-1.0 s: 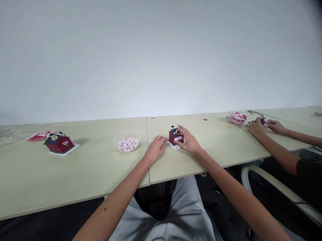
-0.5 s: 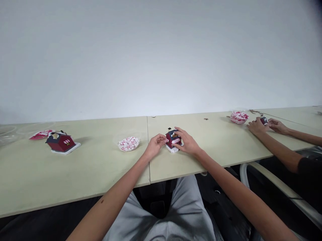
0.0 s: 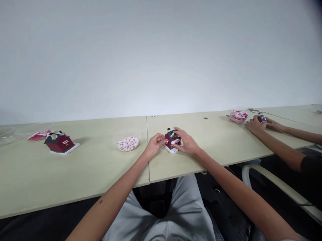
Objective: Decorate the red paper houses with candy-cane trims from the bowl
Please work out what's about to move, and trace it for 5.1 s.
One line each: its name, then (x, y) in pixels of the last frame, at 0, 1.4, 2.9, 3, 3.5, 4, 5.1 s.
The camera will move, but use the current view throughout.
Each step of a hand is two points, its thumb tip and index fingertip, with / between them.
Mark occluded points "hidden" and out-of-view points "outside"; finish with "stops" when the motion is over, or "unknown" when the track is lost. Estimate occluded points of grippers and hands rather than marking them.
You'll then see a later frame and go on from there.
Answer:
red paper house: (173, 140) (173, 140) (172, 142) (172, 142) (174, 142) (156, 157) hidden
red paper house: (262, 119) (262, 119) (262, 119) (262, 119) (262, 119) (262, 119) (210, 125)
left hand: (169, 140)/(165, 140) (169, 139)/(166, 141) (169, 138)/(167, 136) (169, 138)/(166, 136) (170, 140)/(168, 135) (158, 156)/(159, 138) unknown
right hand: (173, 145)/(173, 131) (173, 146)/(173, 131) (172, 146)/(173, 132) (172, 146)/(173, 132) (174, 146)/(175, 131) (165, 161)/(159, 139) (206, 126)/(211, 120)

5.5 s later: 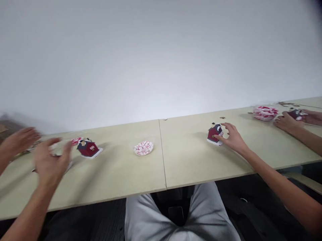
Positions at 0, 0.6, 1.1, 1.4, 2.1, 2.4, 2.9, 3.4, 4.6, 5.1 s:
red paper house: (215, 135) (191, 142) (187, 147) (189, 144) (191, 144) (192, 145) (192, 144) (192, 144) (188, 156) (56, 181)
small candy-cane striped trim: hidden hidden (178, 143) (181, 146) (185, 148) (185, 147) (186, 146) (188, 148) hidden hidden
left hand: (66, 142)/(59, 138) (143, 144)/(144, 145) (181, 143)/(178, 147) (184, 144)/(181, 146) (184, 148)/(184, 147) (183, 147)/(185, 147) (185, 147)/(183, 147) (185, 149)/(186, 149) (188, 164)/(183, 143) (74, 174)/(51, 170)
right hand: (215, 135)/(220, 124) (188, 144)/(194, 128) (183, 151)/(192, 131) (183, 150)/(192, 131) (185, 149)/(193, 131) (185, 149)/(193, 131) (186, 149)/(194, 131) (185, 150)/(193, 131) (186, 159)/(183, 138) (196, 132)/(203, 118)

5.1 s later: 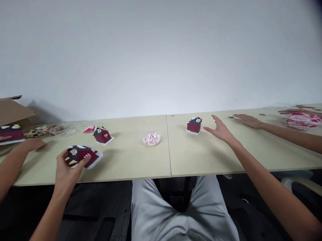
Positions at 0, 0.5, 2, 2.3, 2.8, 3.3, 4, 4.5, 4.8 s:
red paper house: (83, 157) hidden (95, 142) stops
red paper house: (194, 126) (194, 126) (198, 138) (199, 137) (199, 138) stops
right hand: (203, 127)/(211, 115) (195, 125)/(197, 118) (193, 143)/(202, 127) (194, 142)/(202, 127) (196, 142)/(201, 127) (195, 144)/(201, 127) (196, 144)/(202, 127) (196, 144)/(202, 127) (197, 143)/(204, 126)

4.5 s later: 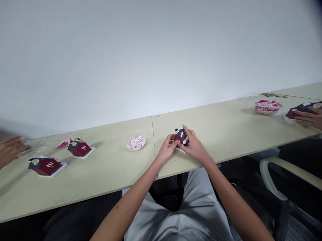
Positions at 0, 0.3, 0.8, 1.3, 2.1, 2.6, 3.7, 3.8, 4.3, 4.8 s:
red paper house: (181, 139) (181, 139) (179, 144) (176, 142) (174, 142) (174, 142) (173, 142) (171, 143) (79, 165) hidden
small candy-cane striped trim: hidden hidden hidden hidden (176, 145) hidden hidden hidden (86, 162) hidden
left hand: (178, 140)/(178, 137) (179, 140)/(177, 133) (182, 146)/(174, 128) (180, 144)/(172, 128) (179, 145)/(173, 128) (179, 145)/(170, 127) (180, 146)/(169, 127) (179, 146)/(166, 127) (93, 162)/(61, 156) unknown
right hand: (179, 143)/(183, 125) (180, 142)/(185, 124) (180, 147)/(179, 128) (181, 145)/(178, 130) (180, 144)/(175, 134) (180, 144)/(175, 134) (182, 142)/(177, 134) (182, 141)/(177, 136) (200, 126)/(186, 130) (208, 129)/(192, 128)

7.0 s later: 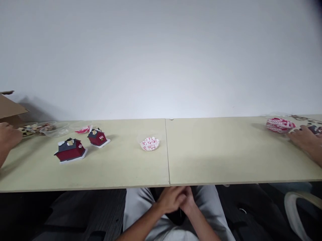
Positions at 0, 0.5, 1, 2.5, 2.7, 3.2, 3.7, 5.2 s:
red paper house: (314, 130) (314, 130) (314, 130) (205, 143) (192, 148) (185, 151) (185, 155) (181, 155)
small candy-cane striped trim: hidden hidden hidden hidden (170, 145) (173, 157) (176, 160) (176, 158)
left hand: (181, 197)/(186, 184) (187, 207)/(191, 192) (174, 214)/(179, 195) (158, 136)/(157, 140) (171, 145)/(170, 150) (174, 158)/(175, 157) (176, 161)/(178, 162) (175, 160)/(172, 159)
right hand: (183, 181)/(176, 183) (185, 182)/(178, 183) (176, 185)/(165, 188) (202, 145)/(209, 133) (190, 152)/(193, 137) (182, 159)/(186, 140) (179, 163)/(185, 144) (179, 161)/(183, 144)

